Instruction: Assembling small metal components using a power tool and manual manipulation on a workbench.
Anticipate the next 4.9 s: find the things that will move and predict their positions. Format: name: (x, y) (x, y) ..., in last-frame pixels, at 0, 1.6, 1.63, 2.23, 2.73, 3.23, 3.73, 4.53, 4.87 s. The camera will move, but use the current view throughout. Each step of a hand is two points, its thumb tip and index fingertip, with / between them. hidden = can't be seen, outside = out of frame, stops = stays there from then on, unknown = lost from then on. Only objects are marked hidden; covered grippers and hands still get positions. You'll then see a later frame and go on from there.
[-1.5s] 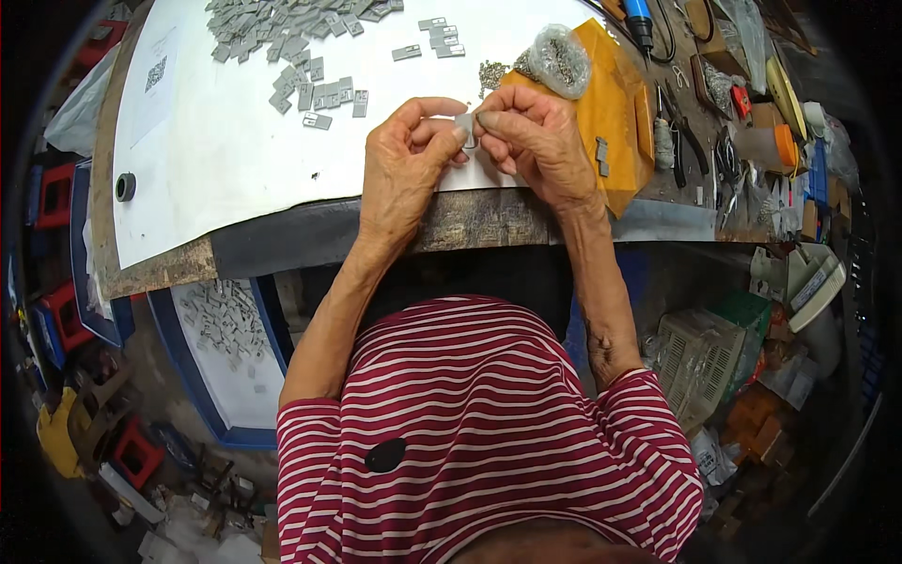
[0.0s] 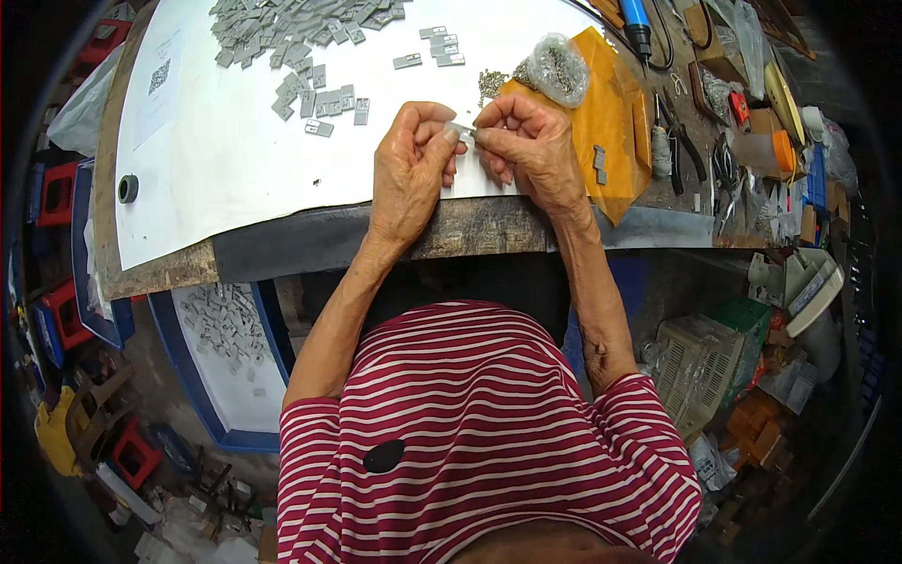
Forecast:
small gray slotted plate: (462, 130) (460, 135) (459, 132) (418, 79) (416, 74) (410, 55) stops
small gray slotted plate: (362, 111) (362, 111) (362, 111) hidden hidden hidden (360, 104) (404, 123) (416, 122)
left hand: (452, 131)/(454, 119) (451, 145)/(452, 125) (447, 142)/(448, 123) (410, 89)/(404, 78) (406, 84)/(400, 77) (392, 56)/(391, 53) (360, 116)/(360, 97) (386, 136)/(398, 116) (384, 136)/(404, 110)
right hand: (480, 131)/(479, 126) (481, 126)/(472, 128) (481, 124)/(472, 126) (491, 121)/(477, 121) (488, 131)/(476, 125) (486, 130)/(475, 125) (491, 133)/(480, 128) (617, 147)/(613, 139) (608, 152)/(609, 146)

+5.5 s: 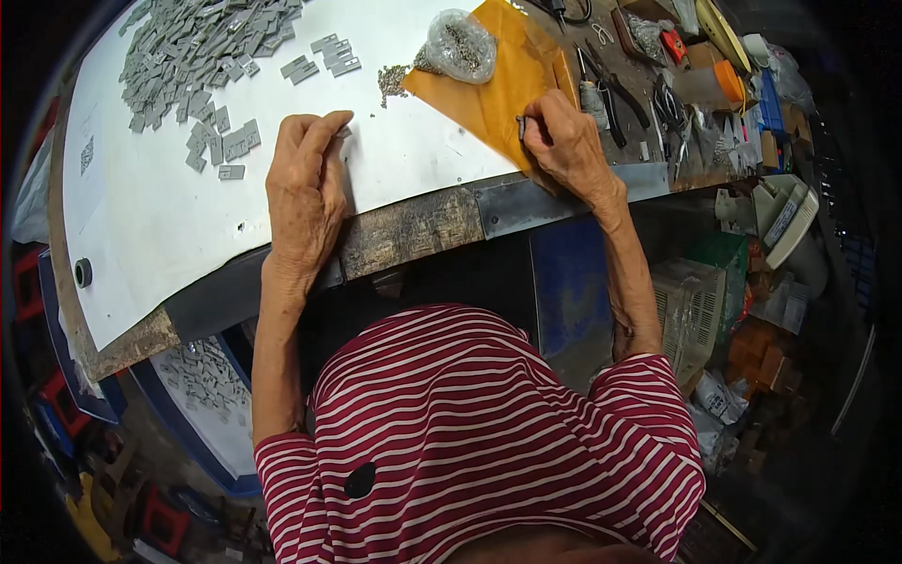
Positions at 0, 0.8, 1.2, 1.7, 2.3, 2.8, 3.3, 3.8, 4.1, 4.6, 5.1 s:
small gray slotted plate: (342, 133) (388, 154) (376, 155) (384, 160) (385, 160) (377, 147) (360, 135) (341, 125) (330, 109) (321, 98) (320, 96)
left hand: (332, 147)/(345, 116) (379, 156)/(391, 139) (367, 155)/(377, 145) (373, 156)/(387, 149) (373, 154)/(390, 150) (382, 159)/(378, 139) (364, 146)/(357, 136) (345, 133)/(333, 121) (334, 116)/(327, 108) (317, 109)/(314, 100) (313, 107)/(309, 93)
right hand: (532, 121)/(537, 115) (458, 126)/(449, 121) (411, 133)/(401, 128) (403, 152)/(401, 143) (398, 151)/(398, 149) (401, 133)/(393, 132) (388, 121)/(372, 120) (381, 122)/(363, 115) (401, 133)/(382, 124) (556, 104)/(546, 99) (536, 115)/(534, 107)

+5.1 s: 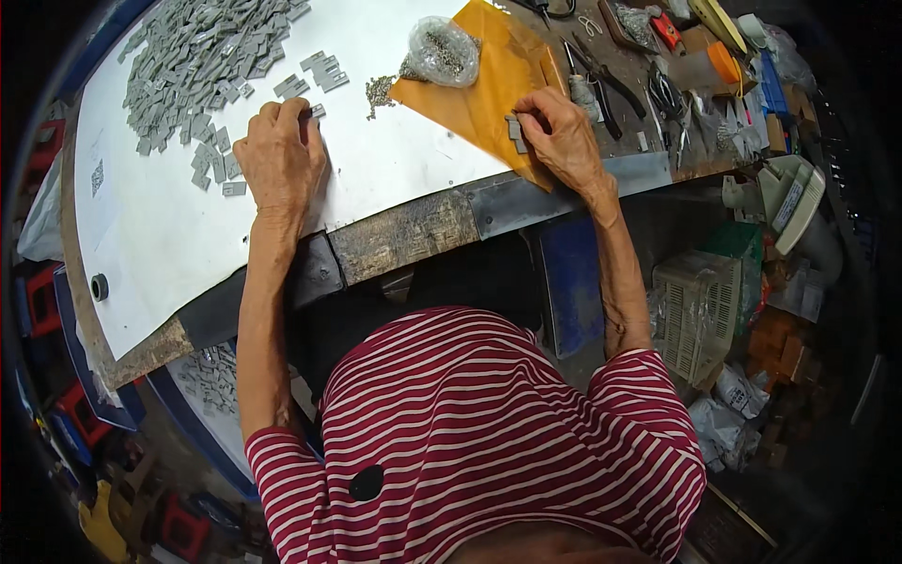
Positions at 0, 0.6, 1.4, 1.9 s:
tiny metal pin: hidden (520, 104) (384, 148) (371, 149)
left hand: (309, 123)/(304, 109) (323, 122)/(324, 109) (373, 148)/(385, 156) (358, 151)/(367, 165)
right hand: (526, 113)/(524, 106) (525, 108)/(527, 108) (406, 143)/(402, 137) (382, 150)/(380, 151)

